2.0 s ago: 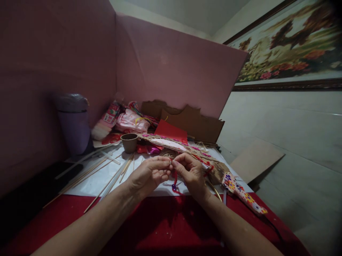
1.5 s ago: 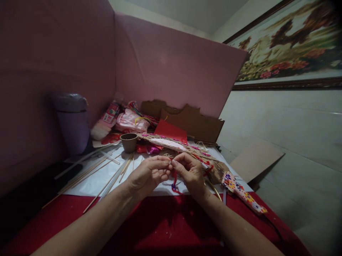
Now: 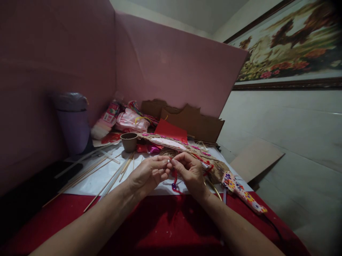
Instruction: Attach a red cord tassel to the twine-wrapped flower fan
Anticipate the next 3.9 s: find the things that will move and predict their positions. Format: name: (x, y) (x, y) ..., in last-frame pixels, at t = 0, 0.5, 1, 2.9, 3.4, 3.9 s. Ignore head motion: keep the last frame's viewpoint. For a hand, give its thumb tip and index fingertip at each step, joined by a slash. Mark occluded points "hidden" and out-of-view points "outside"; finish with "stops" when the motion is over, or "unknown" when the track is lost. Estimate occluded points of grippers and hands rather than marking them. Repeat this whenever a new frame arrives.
left hand: (170, 164)/(171, 159) (169, 158)/(168, 161) (170, 157)/(167, 166) (160, 175)/(152, 184) (168, 158)/(163, 169) (175, 154)/(168, 164)

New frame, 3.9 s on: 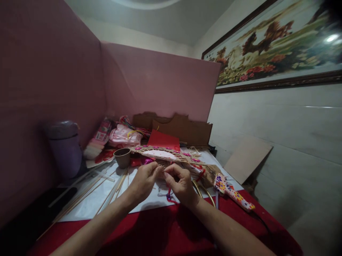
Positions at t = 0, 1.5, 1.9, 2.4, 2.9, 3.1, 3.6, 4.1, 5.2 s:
left hand: (165, 167)/(159, 177) (150, 173)/(150, 169) (151, 170)/(151, 168) (155, 175)/(158, 171) (158, 176)/(157, 174) (159, 176)/(158, 174) (160, 177)/(158, 175) stops
right hand: (164, 173)/(164, 178) (161, 177)/(163, 181) (162, 176)/(163, 181) (162, 177)/(163, 183) (163, 179)/(165, 185) stops

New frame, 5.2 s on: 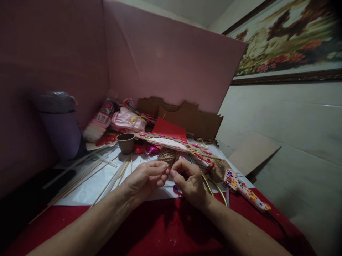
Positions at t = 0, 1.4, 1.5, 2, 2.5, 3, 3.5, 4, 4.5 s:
red cord tassel with blue beads: (176, 188) (176, 188) (176, 188) (176, 186) (179, 181) (178, 182) (177, 187) stops
left hand: (171, 167)/(168, 167) (168, 170)/(166, 164) (168, 170)/(166, 164) (166, 168)/(165, 163) (183, 213)/(186, 218) (174, 199)/(178, 203) (166, 163)/(163, 163) (167, 166)/(166, 163) (172, 161)/(167, 165)
right hand: (172, 171)/(173, 178) (173, 171)/(175, 178) (173, 171)/(176, 178) (175, 168)/(177, 175) (181, 162)/(182, 168) (179, 163)/(180, 169) (175, 165)/(175, 170) (174, 169)/(175, 175) (171, 170)/(171, 176)

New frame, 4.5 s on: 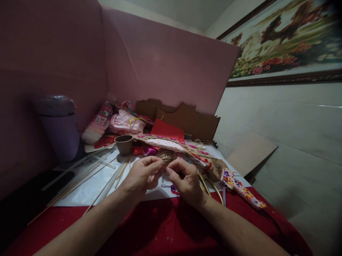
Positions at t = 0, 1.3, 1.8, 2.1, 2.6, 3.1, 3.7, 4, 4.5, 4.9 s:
left hand: (168, 161)/(164, 165) (160, 154)/(157, 160) (160, 160)/(158, 161) (160, 164)/(161, 161) (162, 164)/(162, 164) (163, 166)/(161, 164) stops

